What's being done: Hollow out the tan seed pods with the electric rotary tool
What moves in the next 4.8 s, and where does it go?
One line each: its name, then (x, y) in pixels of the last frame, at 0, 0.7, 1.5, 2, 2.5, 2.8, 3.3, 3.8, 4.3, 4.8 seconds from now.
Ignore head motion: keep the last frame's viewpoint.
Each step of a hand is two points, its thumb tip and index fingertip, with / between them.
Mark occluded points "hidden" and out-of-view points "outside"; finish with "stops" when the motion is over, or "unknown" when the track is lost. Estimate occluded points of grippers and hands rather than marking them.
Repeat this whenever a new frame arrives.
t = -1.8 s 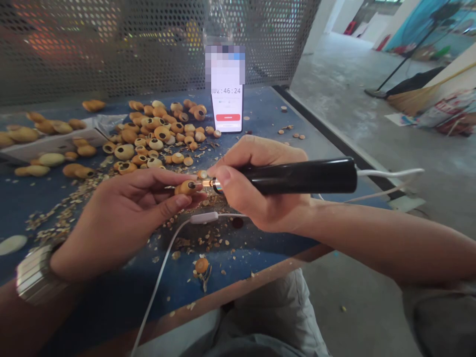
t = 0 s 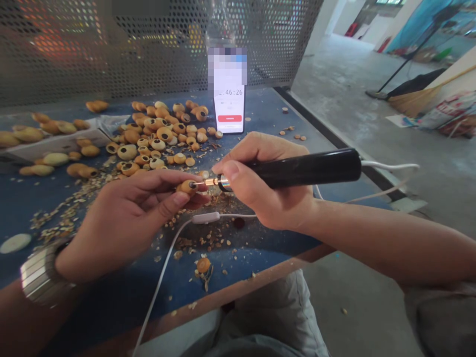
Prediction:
black electric rotary tool: (289, 173) (291, 170) (292, 164) (291, 158) (286, 161) (283, 165) (280, 169) (276, 178) (276, 180) (273, 182)
left hand: (196, 193)/(203, 180) (194, 189)/(199, 181) (195, 185)/(196, 182) (188, 186)/(191, 177) (191, 192)/(197, 179) (194, 195)/(200, 180) (194, 195)/(200, 178) (196, 200)/(202, 186) (195, 200)/(201, 186) (192, 198)/(202, 189)
right hand: (215, 166)/(219, 182) (222, 159)/(222, 178) (227, 152)/(229, 173) (229, 145)/(230, 166) (225, 154)/(226, 173) (220, 158)/(226, 179) (218, 163)/(221, 181) (213, 177)/(214, 188) (209, 180)/(213, 190) (204, 187)/(213, 194)

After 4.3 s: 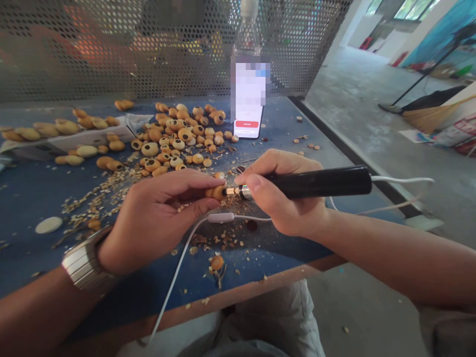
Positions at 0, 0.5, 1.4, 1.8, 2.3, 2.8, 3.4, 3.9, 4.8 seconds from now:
black electric rotary tool: (303, 185) (300, 187) (302, 188) (305, 193) (304, 187) (302, 186) (299, 188) (293, 185) (295, 185)
right hand: (240, 180)/(240, 190) (234, 186)/(239, 193) (239, 184)/(241, 195) (236, 186)/(238, 198) (238, 183)/(238, 194) (238, 184)/(237, 194) (237, 184)/(237, 192) (235, 182)/(236, 190) (236, 189)/(237, 197)

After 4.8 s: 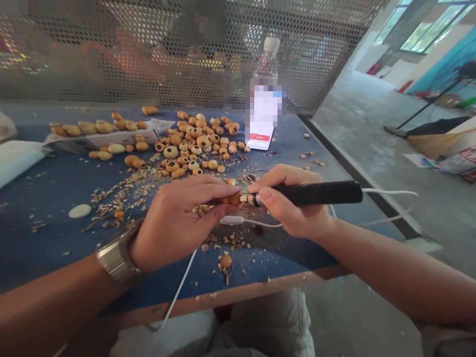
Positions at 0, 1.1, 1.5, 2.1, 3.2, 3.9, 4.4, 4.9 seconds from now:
black electric rotary tool: (305, 194) (322, 200) (324, 204) (321, 198) (327, 193) stops
left hand: (228, 203)/(241, 194) (229, 197)/(234, 184) (232, 200)/(234, 188) stops
right hand: (255, 194)/(254, 200) (266, 190)/(262, 193) (264, 191)/(260, 199) (263, 184)/(260, 198) (266, 180)/(267, 197) stops

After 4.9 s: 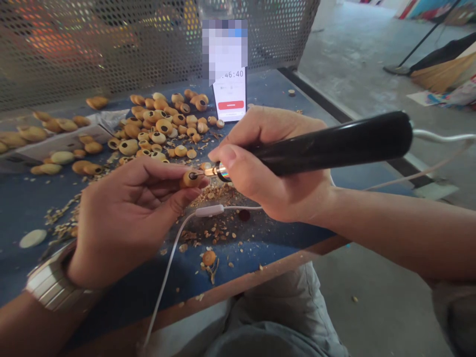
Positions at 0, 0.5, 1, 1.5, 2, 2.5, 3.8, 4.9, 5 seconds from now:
black electric rotary tool: (308, 153) (306, 155) (313, 152) (308, 158) (317, 169) (317, 161) (319, 125) (302, 128) (297, 129)
tan gourd-shaped seed pod: (191, 178) (192, 179) (191, 180) (191, 183) (195, 184) (195, 185) (182, 176) (160, 166) (169, 180)
left hand: (200, 193)/(190, 176) (200, 192)/(192, 177) (193, 190)/(192, 176) (196, 192)/(200, 176) (197, 191)/(202, 175) (199, 195)/(200, 177) (190, 183)/(187, 169) (159, 170)/(170, 163) (163, 178)/(177, 175)
right hand: (215, 152)/(224, 176) (213, 151)/(224, 179) (214, 147)/(225, 175) (209, 152)/(223, 176) (212, 171)/(226, 191) (216, 165)/(231, 191) (233, 121)/(232, 154) (229, 110)/(226, 132) (228, 112)/(227, 132)

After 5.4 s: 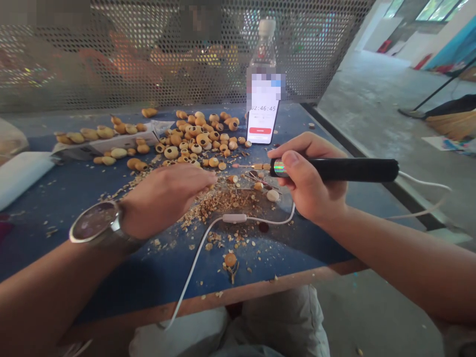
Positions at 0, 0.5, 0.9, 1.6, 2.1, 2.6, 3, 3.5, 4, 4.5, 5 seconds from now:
black electric rotary tool: (329, 170) (330, 170) (328, 168) (329, 169) (329, 168) (327, 169) (327, 173) (333, 176) (336, 176) (332, 177) (329, 181)
tan gourd-shaped seed pod: (214, 185) (221, 185) (219, 187) (218, 178) (213, 182) (213, 173) (219, 178) (213, 175) (209, 171) (211, 166) (216, 172)
left hand: (206, 185)/(217, 184) (219, 187)/(227, 185) (219, 187)/(223, 187) (214, 182)/(221, 182) (212, 185)/(219, 182) (217, 179)/(219, 167) (224, 187)/(225, 173) (208, 179)/(227, 175) (196, 179)/(215, 171) (206, 172)/(220, 159) (212, 175)/(223, 160)
right hand: (281, 152)/(271, 160) (282, 152)/(274, 163) (280, 151)/(273, 164) (281, 151)/(273, 164) (282, 152)/(271, 163) (279, 154)/(270, 167) (278, 160)/(268, 171) (280, 163)/(270, 172) (281, 160)/(271, 174) (279, 163)/(269, 173) (275, 167)/(265, 174)

